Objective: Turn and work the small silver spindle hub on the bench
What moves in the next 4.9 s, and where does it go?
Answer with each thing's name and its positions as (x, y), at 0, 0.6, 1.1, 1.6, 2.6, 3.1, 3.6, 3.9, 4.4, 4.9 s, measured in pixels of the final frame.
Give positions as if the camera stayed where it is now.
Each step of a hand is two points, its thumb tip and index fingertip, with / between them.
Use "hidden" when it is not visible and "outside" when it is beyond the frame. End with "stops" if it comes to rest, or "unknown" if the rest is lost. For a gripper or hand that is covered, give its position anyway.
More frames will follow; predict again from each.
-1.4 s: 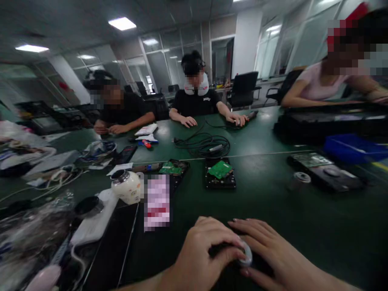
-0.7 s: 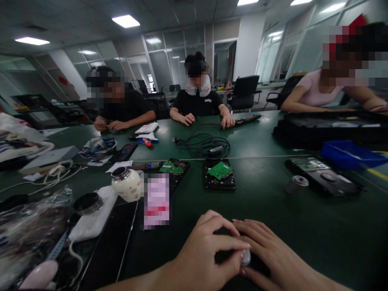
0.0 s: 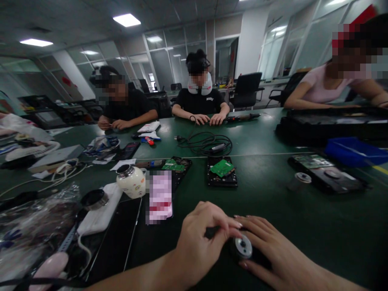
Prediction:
left hand: (231, 226)/(228, 231) (238, 233)/(231, 226) (240, 244)/(237, 242) (243, 245)/(241, 242) (217, 212)/(207, 208) (234, 231)/(229, 220) (245, 246)/(240, 240) (242, 249)/(250, 240) (246, 248)/(235, 240) (222, 215)/(217, 214)

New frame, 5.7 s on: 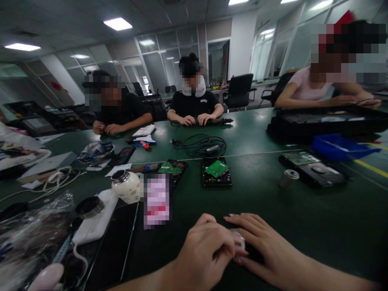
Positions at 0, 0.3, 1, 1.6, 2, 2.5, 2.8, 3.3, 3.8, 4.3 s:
left hand: (240, 248)/(238, 258) (236, 242)/(241, 248) (239, 243)/(241, 238) (233, 230)/(222, 226) (216, 219)/(214, 208) (241, 243)/(235, 237) (239, 245)/(243, 240) (242, 244)/(236, 234) (240, 244)/(240, 232) (211, 212)/(207, 204)

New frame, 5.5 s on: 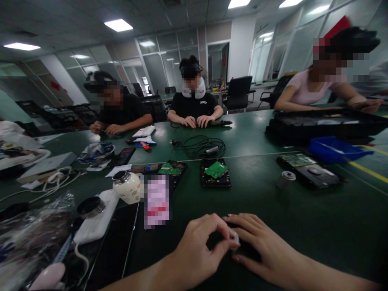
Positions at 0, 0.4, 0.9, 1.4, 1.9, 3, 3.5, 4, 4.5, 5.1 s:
left hand: (235, 242)/(230, 240) (231, 243)/(230, 240) (235, 244)/(233, 236) (208, 209)/(208, 203) (235, 240)/(231, 237) (237, 264)/(230, 213) unknown
right hand: (238, 261)/(223, 234) (238, 261)/(224, 234) (239, 260)/(224, 235) (238, 260)/(224, 235) (239, 261)/(224, 237) (225, 245)/(225, 241) unknown

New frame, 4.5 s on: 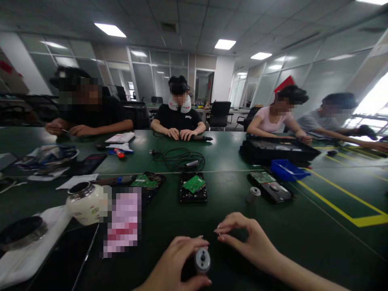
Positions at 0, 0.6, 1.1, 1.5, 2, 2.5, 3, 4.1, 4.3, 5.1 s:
left hand: (207, 288)/(208, 244) (211, 288)/(209, 251) (210, 286)/(211, 251) (211, 286)/(209, 252) (212, 286)/(211, 252) (210, 288)/(209, 247) (212, 288)/(210, 252) stops
right hand: (220, 238)/(218, 231) (208, 253)/(209, 259) (212, 254)/(209, 239) (205, 249)/(202, 251) (227, 217)/(225, 218) (201, 256)/(202, 256) (215, 226)/(214, 228) (201, 252)/(202, 255) (202, 259)/(201, 254) (230, 213)/(229, 213)

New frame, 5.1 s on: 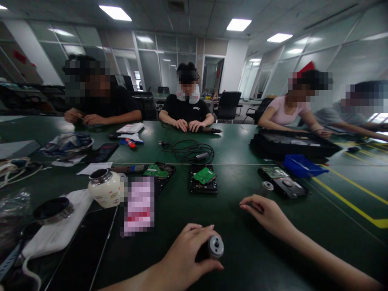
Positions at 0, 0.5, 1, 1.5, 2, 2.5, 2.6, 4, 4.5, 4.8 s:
right hand: (242, 205)/(240, 205) (237, 209)/(235, 208) (220, 244)/(215, 243) (219, 248)/(210, 241) (220, 246)/(213, 244) (231, 207)/(227, 204) (230, 208)/(227, 205) (223, 228)/(219, 231) (230, 207)/(226, 203) (225, 218)/(221, 218)

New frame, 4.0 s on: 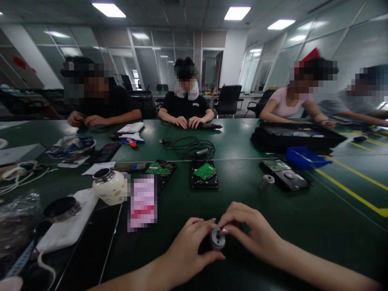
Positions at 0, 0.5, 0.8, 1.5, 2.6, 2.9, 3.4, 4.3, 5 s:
left hand: (224, 262)/(221, 231) (225, 263)/(223, 232) (224, 264)/(222, 231) (225, 260)/(215, 219) (198, 211)/(202, 209) (219, 232)/(223, 234) (219, 234)/(223, 236) (221, 236)/(225, 241) (198, 219)/(202, 215)
right hand: (223, 222)/(219, 224) (231, 202)/(227, 198) (226, 213)/(222, 212) (221, 256)/(214, 215) (218, 258)/(207, 230) stops

